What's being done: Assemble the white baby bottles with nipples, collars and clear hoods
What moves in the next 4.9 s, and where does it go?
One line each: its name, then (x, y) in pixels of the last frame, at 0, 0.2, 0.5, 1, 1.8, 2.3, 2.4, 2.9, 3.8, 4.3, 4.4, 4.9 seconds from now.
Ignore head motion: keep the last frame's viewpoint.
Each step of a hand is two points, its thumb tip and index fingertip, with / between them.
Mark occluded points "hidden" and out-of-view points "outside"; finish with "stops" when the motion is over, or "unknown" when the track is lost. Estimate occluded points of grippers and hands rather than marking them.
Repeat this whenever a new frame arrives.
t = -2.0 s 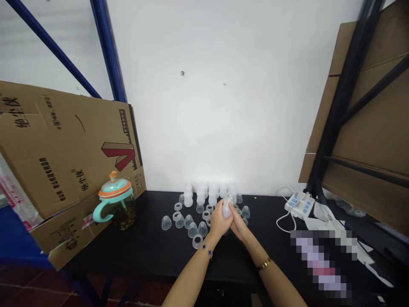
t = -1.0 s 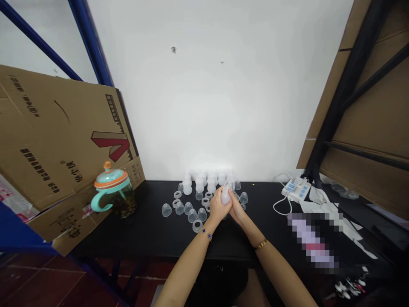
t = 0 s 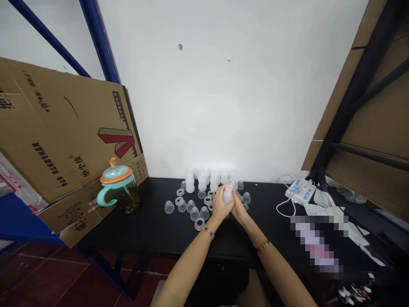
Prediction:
left hand: (232, 197)/(227, 186) (231, 194)/(224, 186) (232, 195)/(231, 186) (231, 195)/(228, 187) (231, 193)/(231, 188) (229, 192)/(225, 185) (229, 192)/(227, 187) (228, 192)/(228, 190) (227, 191)/(227, 189) (227, 188)/(227, 185) (229, 190)/(229, 186) (230, 191)/(228, 189)

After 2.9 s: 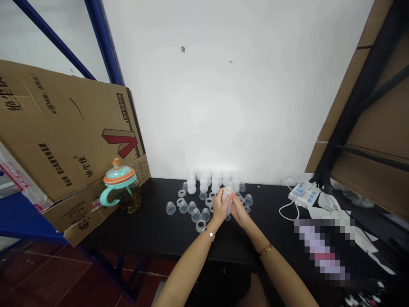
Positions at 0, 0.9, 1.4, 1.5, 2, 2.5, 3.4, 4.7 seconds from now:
right hand: (230, 194)/(226, 189) (233, 191)/(225, 189) (234, 190)/(228, 189) (235, 190)/(228, 190) (234, 193)/(231, 190) (235, 192)/(229, 191) (227, 197)/(232, 183) (224, 200)/(229, 186)

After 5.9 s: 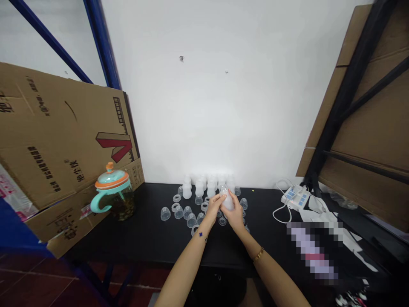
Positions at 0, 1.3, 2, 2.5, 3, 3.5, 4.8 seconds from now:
white baby bottle with clear hood: (227, 199) (225, 198) (263, 186) (256, 192) stops
left hand: (226, 195)/(229, 196) (224, 194)/(227, 193) (225, 194)/(225, 195) (227, 197)/(228, 199) (231, 201)/(231, 203) (235, 213)/(234, 213) (218, 200)/(218, 199)
right hand: (222, 203)/(227, 189) (221, 203)/(228, 190) (258, 187)/(266, 184) (253, 192)/(259, 189) (253, 194)/(259, 190) (257, 195)/(265, 190) (237, 204)/(242, 209)

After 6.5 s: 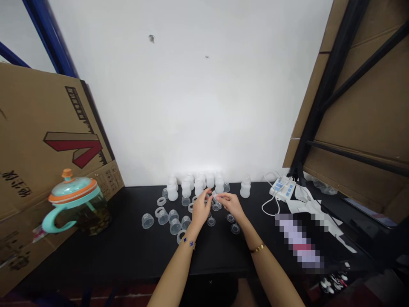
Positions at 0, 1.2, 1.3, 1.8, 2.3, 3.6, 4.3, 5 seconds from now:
translucent white collar ring: (214, 195) (208, 195) stops
clear silicone nipple: (235, 229) (235, 229) (235, 229) (235, 229) (235, 229) (226, 222) (221, 204) (222, 201)
right hand: (216, 198)/(216, 199) (216, 197)/(217, 199) (216, 198)/(217, 200) (220, 196)/(220, 198) (230, 217)/(228, 216) (225, 220)/(228, 217) (220, 201)/(225, 203) (222, 198)/(225, 199)

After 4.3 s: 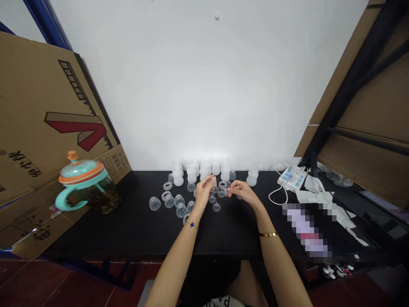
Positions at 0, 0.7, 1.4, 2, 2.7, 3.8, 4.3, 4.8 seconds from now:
clear silicone nipple: (227, 191) (228, 188) (222, 186) (225, 184) (221, 189) stops
left hand: (216, 179)/(215, 176) (215, 178)/(215, 176) (219, 180)/(218, 182) (215, 177)/(217, 182) (225, 187)/(221, 181) (221, 184)/(217, 180) stops
right hand: (226, 188)/(232, 190) (228, 185)/(232, 186) (224, 186)/(221, 182) (225, 183)/(229, 184) (223, 183)/(223, 188) (224, 184)/(223, 185) (223, 184)/(222, 185) (226, 178)/(222, 185)

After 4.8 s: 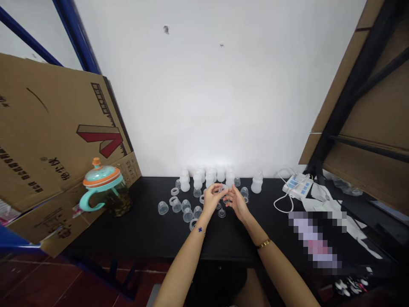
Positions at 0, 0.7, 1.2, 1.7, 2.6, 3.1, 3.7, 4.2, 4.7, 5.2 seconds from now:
translucent white collar ring: (224, 189) (224, 191) (224, 190) (225, 188) (225, 186) (224, 189) (225, 188) (226, 189) (218, 184) (221, 185)
clear silicone nipple: (225, 192) (224, 193) (224, 191) (225, 190) (225, 187) (224, 190) (225, 189) (226, 189) (218, 182) (221, 183)
left hand: (227, 190)/(223, 186) (225, 188)/(225, 187) (225, 189)/(226, 186) (221, 185)/(223, 184) (227, 189)/(223, 184) (224, 191)/(222, 187) (224, 191)/(223, 187) (224, 191)/(223, 188) (218, 184)/(215, 183) (220, 188)/(218, 185)
right hand: (231, 184)/(227, 190) (227, 188)/(226, 189) (227, 189)/(225, 189) (229, 186)/(226, 188) (226, 189)/(226, 190) (224, 190)/(225, 190) (224, 191)/(225, 191) (225, 190)/(224, 191) (226, 184)/(228, 177) (222, 188)/(221, 188)

